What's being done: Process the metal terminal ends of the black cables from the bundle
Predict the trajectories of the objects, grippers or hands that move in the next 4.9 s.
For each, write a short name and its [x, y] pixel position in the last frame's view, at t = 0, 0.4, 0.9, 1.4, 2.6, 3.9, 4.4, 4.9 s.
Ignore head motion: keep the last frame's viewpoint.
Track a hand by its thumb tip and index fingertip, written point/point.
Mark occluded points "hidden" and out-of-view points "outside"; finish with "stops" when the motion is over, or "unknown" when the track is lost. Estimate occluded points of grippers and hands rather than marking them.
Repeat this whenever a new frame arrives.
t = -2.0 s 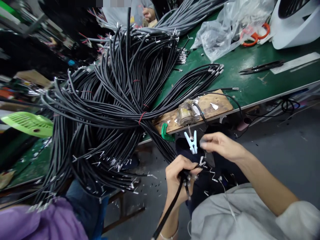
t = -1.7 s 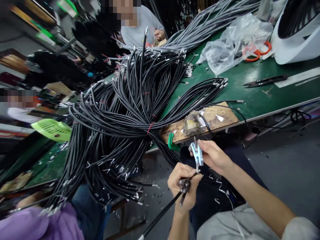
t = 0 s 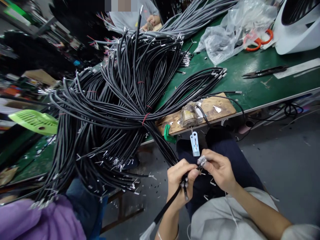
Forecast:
handful of black cables: [185, 179] [184, 179] [183, 179] [184, 172] [184, 177] [183, 176] [191, 172] [188, 173]
left hand: [197, 169]/[201, 173] [204, 175]/[201, 177] [201, 172]/[196, 175] [198, 162]/[196, 164] [198, 173]/[201, 169] [198, 169]/[200, 170] [200, 159]/[201, 164] [199, 160]/[199, 164]
right hand: [203, 163]/[199, 163] [202, 163]/[201, 167] [200, 137]/[199, 150] [196, 133]/[190, 142] [198, 165]/[198, 165] [200, 159]/[204, 160] [207, 156]/[206, 151] [208, 155]/[205, 150]

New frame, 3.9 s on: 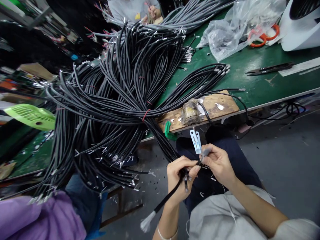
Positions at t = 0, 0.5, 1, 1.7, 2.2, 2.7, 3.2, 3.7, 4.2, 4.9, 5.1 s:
handful of black cables: [183, 173] [192, 170] [189, 170] [190, 171] [185, 172] [182, 175] [179, 173] [183, 171] [185, 176] [187, 176] [188, 173]
left hand: [199, 167]/[201, 167] [201, 157]/[202, 162] [200, 158]/[200, 162] [199, 158]/[201, 160] [194, 158]/[197, 168] [199, 171]/[199, 174] [196, 163]/[194, 166] [198, 164]/[199, 166] [203, 171]/[202, 168] [199, 164]/[200, 179] [203, 166]/[200, 172]
right hand: [201, 157]/[205, 158] [208, 154]/[208, 149] [209, 153]/[207, 148] [205, 158]/[203, 159] [196, 157]/[195, 157] [203, 166]/[205, 175] [194, 130]/[191, 143] [210, 131]/[202, 140] [201, 161]/[203, 168] [203, 165]/[200, 163] [203, 159]/[204, 163]

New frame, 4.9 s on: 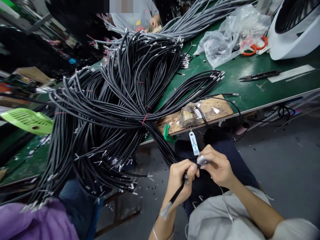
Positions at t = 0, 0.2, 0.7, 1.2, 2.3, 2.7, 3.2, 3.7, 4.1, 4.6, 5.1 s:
handful of black cables: [185, 177] [186, 174] [189, 173] [186, 174] [182, 173] [184, 169] [189, 171] [184, 171] stops
left hand: [196, 166]/[198, 180] [200, 167]/[197, 173] [198, 162]/[200, 169] [194, 161]/[197, 171] [197, 168]/[192, 172] [197, 160]/[195, 166] [205, 170]/[201, 172] [194, 164]/[194, 170] [191, 162]/[191, 179] [195, 160]/[193, 169] [198, 164]/[198, 168]
right hand: [200, 166]/[198, 164] [201, 160]/[201, 164] [203, 158]/[203, 164] [199, 156]/[200, 163] [193, 133]/[195, 145] [197, 131]/[190, 147] [200, 175]/[195, 171] [199, 158]/[196, 165] [200, 160]/[196, 156] [203, 159]/[199, 159] [198, 157]/[195, 162]

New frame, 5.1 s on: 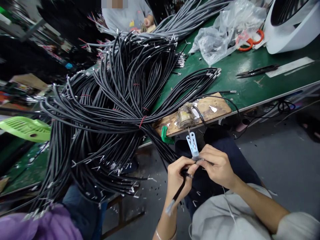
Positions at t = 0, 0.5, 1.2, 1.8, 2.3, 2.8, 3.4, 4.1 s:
handful of black cables: [185, 173] [191, 177] [191, 178] [182, 176] [184, 175] [185, 167] [189, 170] [185, 174]
left hand: [198, 165]/[198, 169] [204, 172]/[204, 177] [203, 172]/[203, 177] [198, 168]/[199, 176] [201, 174]/[196, 175] [198, 161]/[194, 166] [203, 168]/[204, 166] [196, 164]/[196, 166]
right hand: [198, 158]/[195, 162] [201, 166]/[214, 172] [202, 167]/[208, 170] [197, 170]/[199, 177] [195, 139]/[198, 148] [194, 135]/[187, 148] [200, 176]/[199, 170] [201, 156]/[199, 164]

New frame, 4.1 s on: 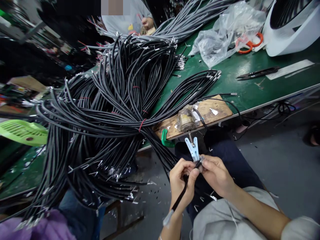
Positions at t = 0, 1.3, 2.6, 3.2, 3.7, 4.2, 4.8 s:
handful of black cables: [186, 179] [184, 180] [194, 178] [196, 183] [193, 180] [193, 173] [195, 180]
left hand: [197, 168]/[197, 171] [202, 173]/[199, 177] [201, 175]/[206, 173] [209, 177]/[208, 183] [204, 170]/[203, 176] [203, 166]/[203, 171] [207, 171]/[206, 178]
right hand: [202, 161]/[200, 169] [202, 168]/[205, 171] [206, 182]/[201, 179] [204, 164]/[215, 172] [204, 162]/[209, 169] [203, 160]/[203, 165] [211, 145]/[211, 151]

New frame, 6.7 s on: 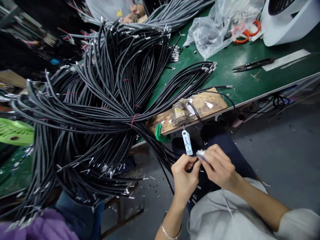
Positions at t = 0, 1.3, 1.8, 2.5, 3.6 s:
handful of black cables: [190, 167] [181, 173] [182, 172] [178, 173] [181, 174]
left hand: [200, 160]/[198, 166] [197, 168]/[196, 173] [191, 165]/[192, 179] [191, 168]/[188, 172] [195, 177]/[196, 175]
right hand: [202, 161]/[195, 153] [195, 159]/[201, 168] [193, 165]/[193, 169] [188, 130]/[192, 144] [201, 147]/[196, 147]

